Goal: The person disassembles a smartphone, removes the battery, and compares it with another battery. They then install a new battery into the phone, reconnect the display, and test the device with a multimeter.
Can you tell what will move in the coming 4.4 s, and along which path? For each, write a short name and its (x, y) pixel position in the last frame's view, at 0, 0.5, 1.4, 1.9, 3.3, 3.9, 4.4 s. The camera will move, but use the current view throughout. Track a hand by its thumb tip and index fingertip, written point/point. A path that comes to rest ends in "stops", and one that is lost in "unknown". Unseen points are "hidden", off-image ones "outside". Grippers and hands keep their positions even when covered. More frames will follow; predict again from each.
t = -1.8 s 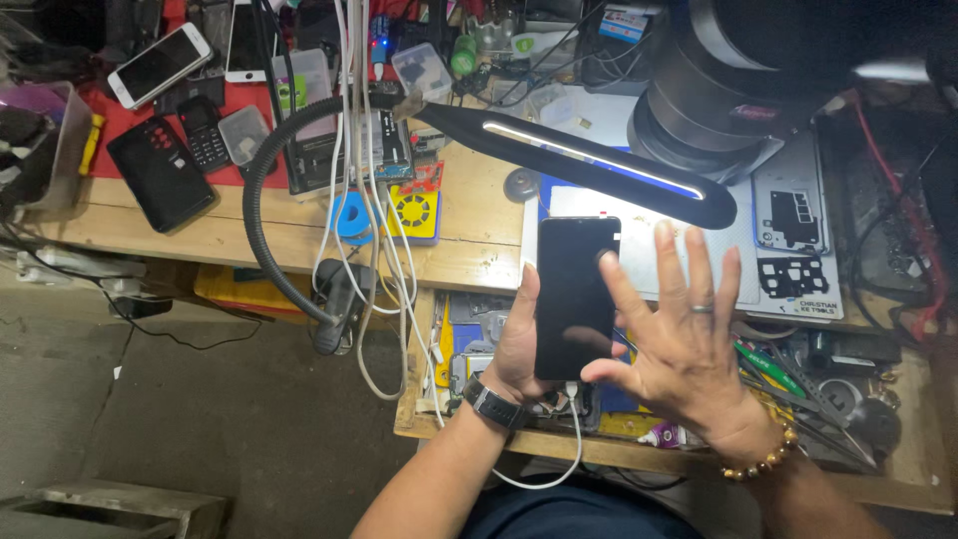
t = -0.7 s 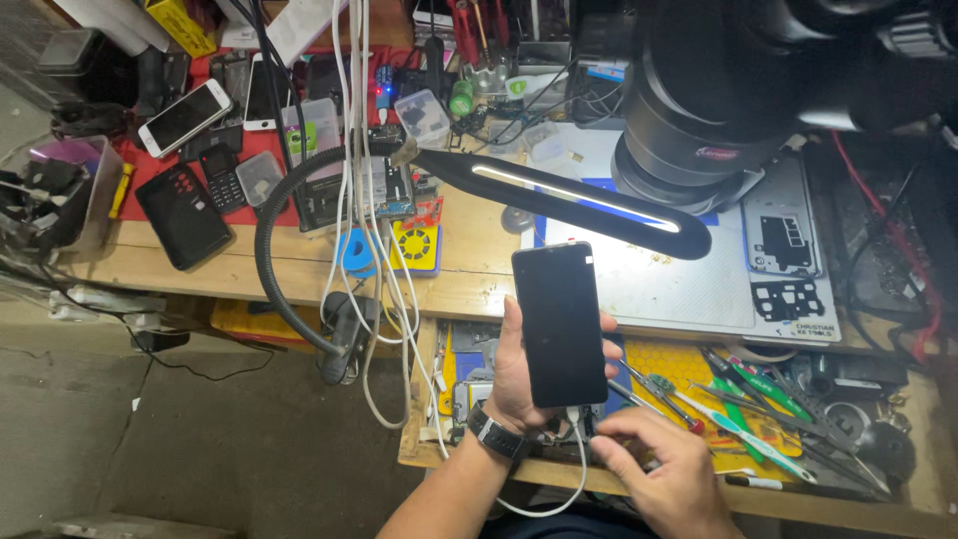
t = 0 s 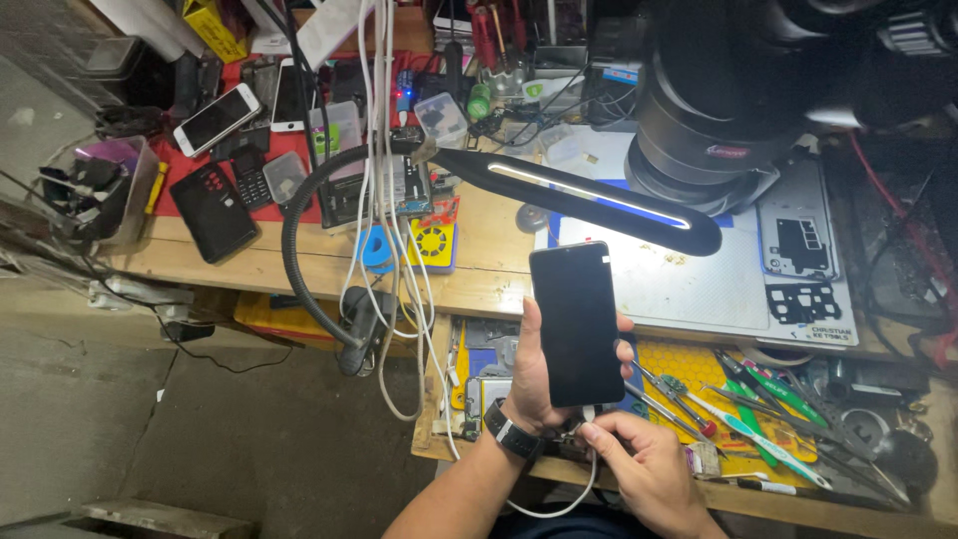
smartphone body frame: (578, 325) (574, 321) (585, 323) (598, 327) (554, 350) stops
black display panel with red tab: (578, 325) (574, 321) (585, 323) (598, 327) hidden hidden hidden
white charging cable: (551, 515) (556, 508) (558, 509) (565, 506) (585, 496) (581, 502) (579, 503)
left hand: (517, 295)/(620, 317) (514, 298)/(605, 299) (524, 296)/(615, 294) (540, 297)/(622, 294) (552, 374)/(569, 310) (554, 383)/(569, 307) (555, 384)/(569, 307)
right hand: (589, 432)/(583, 438) (592, 431)/(586, 437) (603, 423)/(590, 390) (613, 427)/(607, 379) (621, 441)/(637, 424) (618, 447)/(631, 425) (616, 445)/(626, 431)

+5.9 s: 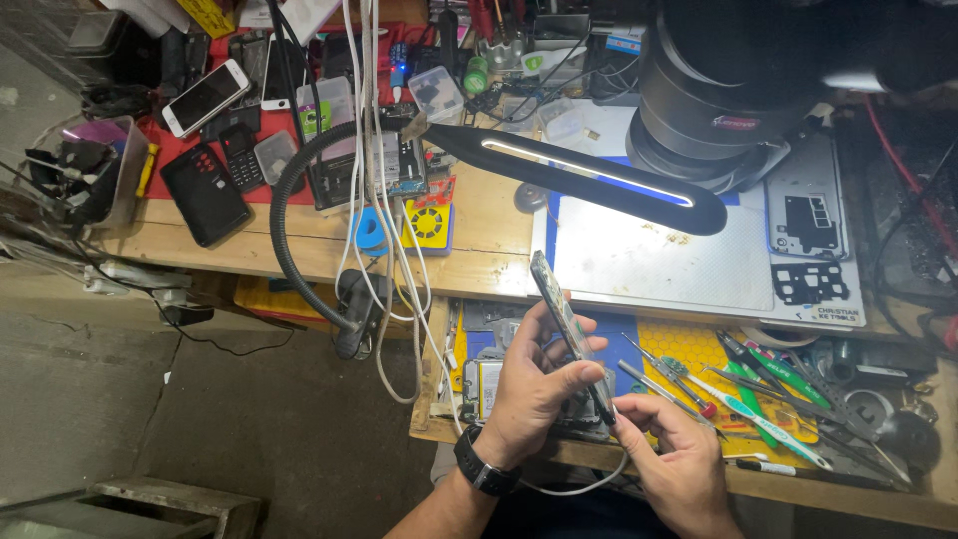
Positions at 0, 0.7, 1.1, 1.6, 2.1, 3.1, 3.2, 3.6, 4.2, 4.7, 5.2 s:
smartphone body frame: (572, 337) (561, 338) (564, 354) (567, 356) (572, 361) (571, 356) (564, 350) (563, 347) (568, 352) (564, 351) (577, 346)
silver phone battery with green tab: hidden (567, 348) (566, 366) (567, 366) (572, 374) (573, 367) stops
left hand: (597, 370)/(568, 296) (538, 351)/(583, 308) (516, 354)/(594, 332) (521, 355)/(597, 342) (527, 355)/(601, 344) (526, 354)/(601, 339) (521, 351)/(595, 329) (539, 361)/(589, 323) (537, 364)/(589, 330) (534, 359)/(588, 334) (541, 350)/(594, 346)
right hand: (618, 423)/(615, 407) (650, 367)/(654, 352) (597, 322)/(589, 308) (592, 328)/(584, 313) (596, 329)/(590, 320) (620, 322)/(617, 309) (628, 321)/(628, 308) (597, 367)/(598, 340) (599, 361)/(598, 338) (608, 355)/(606, 350) (602, 378)/(595, 346)

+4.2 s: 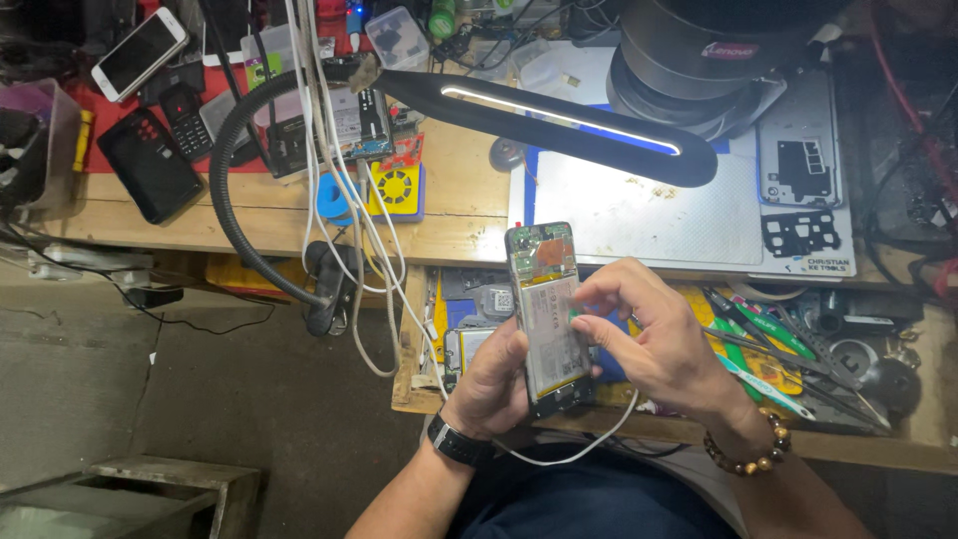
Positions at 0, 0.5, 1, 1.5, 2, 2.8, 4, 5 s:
smartphone body frame: (549, 319) (546, 318) (559, 311) (553, 320) (526, 317) (556, 340) (568, 341) (574, 346)
silver phone battery with green tab: (554, 332) (551, 332) (543, 337) (538, 354) (578, 344) (688, 235) stops
left hand: (516, 334)/(571, 294) (514, 329)/(571, 298) (522, 317)/(578, 310) (524, 328)/(571, 317) (524, 346)/(554, 292) (519, 351)/(585, 323) (531, 345)/(593, 326) (541, 345)/(598, 333)
right hand: (582, 327)/(581, 302) (591, 320)/(589, 314) (586, 344)/(578, 311) (586, 354)/(581, 340) (599, 350)/(606, 315) (590, 311)/(587, 292) (566, 304)/(568, 291) (571, 305)/(574, 294)

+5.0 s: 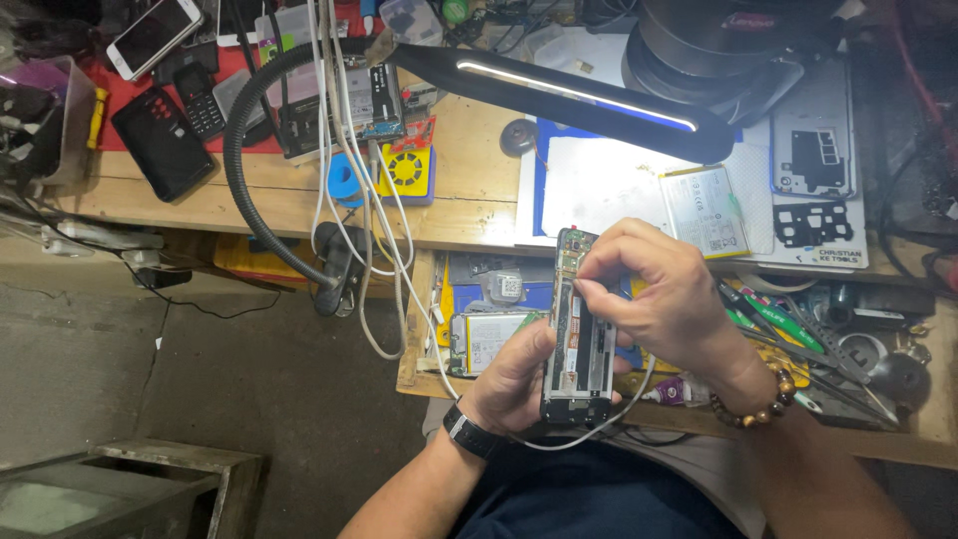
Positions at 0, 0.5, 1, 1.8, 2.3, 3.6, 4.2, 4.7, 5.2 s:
smartphone body frame: (581, 329) (575, 320) (587, 312) (605, 300) (649, 295) (618, 207) (612, 205) (627, 204) (627, 204)
black display panel with red tab: hidden hidden hidden (568, 286) (560, 286) (522, 291) (533, 300) (537, 302) (550, 308)
left hand: (548, 327)/(606, 318) (539, 318)/(606, 305) (583, 346)/(601, 285) (578, 340)/(577, 271) (574, 334)/(569, 268) (467, 285)/(550, 272) (531, 324)/(553, 296) (533, 322)/(558, 294) (543, 332)/(560, 315)
right hand: (579, 287)/(583, 276) (627, 298)/(635, 283) (613, 308)/(646, 229) (589, 304)/(624, 213) (632, 293)/(665, 204) (583, 198)/(632, 159) (576, 187)/(636, 152) (601, 263)/(620, 219) (562, 373)/(559, 334)

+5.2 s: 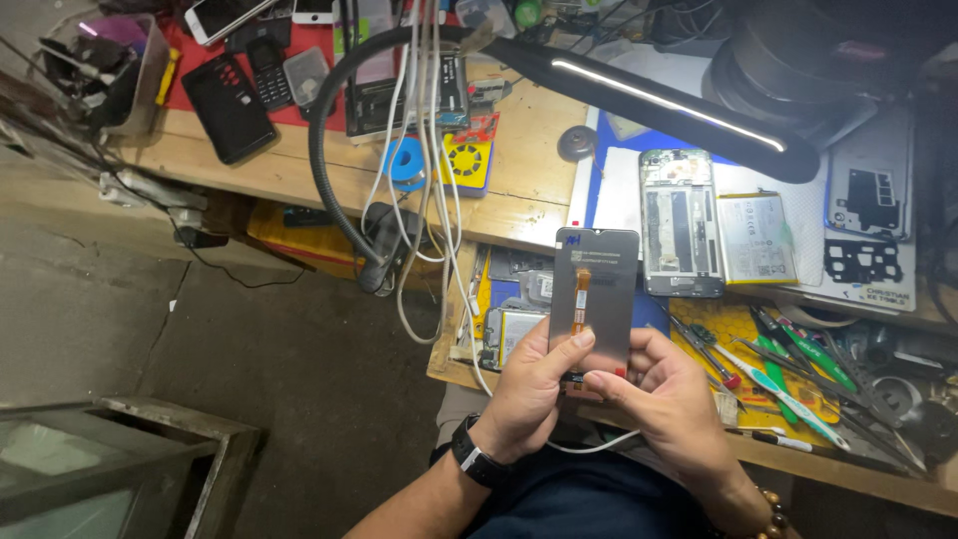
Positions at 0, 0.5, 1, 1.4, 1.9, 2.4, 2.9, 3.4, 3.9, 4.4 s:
black display panel with red tab: (593, 311) (588, 342) (602, 347) (631, 333) (758, 334) (733, 365) (715, 368) (747, 346) (737, 346) (734, 354)
gray display panel with dark red end: hidden hidden hidden hidden hidden hidden hidden (305, 267) (296, 314) (306, 308)
left hand: (586, 334)/(602, 319) (571, 316)/(583, 302) (581, 313)/(582, 298) (524, 361)/(513, 312) (362, 237)/(341, 223) (393, 201)/(370, 182) (366, 203)/(351, 199) (289, 284)/(309, 256) (266, 348)/(304, 306) (267, 348)/(318, 303)
right hand: (597, 377)/(596, 339) (592, 400)/(588, 373) (601, 390)/(593, 357) (626, 378)/(621, 345) (702, 361)/(699, 340) (703, 400)/(701, 371) (697, 410)/(696, 387) (702, 378)/(696, 355) (691, 355)/(681, 349) (693, 338)/(668, 347)

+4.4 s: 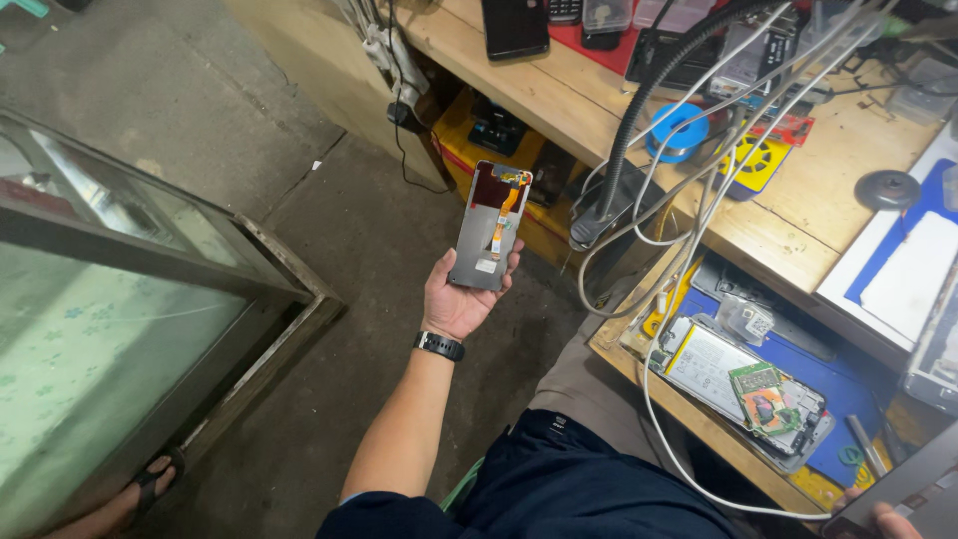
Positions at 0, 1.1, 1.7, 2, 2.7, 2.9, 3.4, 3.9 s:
black display panel with red tab: (916, 494) (931, 479) (923, 480) (934, 488) (954, 491) (946, 489) stops
gray display panel with dark red end: (489, 228) (462, 241) (762, 410) (789, 428) (808, 439) (797, 434) (791, 427) (789, 425)
left hand: (447, 248)/(496, 227) (433, 256)/(444, 234) (745, 355)/(763, 319) (812, 372)/(819, 356) (809, 419)/(834, 357) (804, 414)/(821, 359) (792, 406)/(816, 354) (791, 409)/(821, 353)
right hand: (874, 453)/(821, 443) (866, 510)/(868, 480) (886, 510)/(888, 487) (894, 515)/(897, 485) (904, 518)/(917, 484) (900, 518)/(911, 484) stops

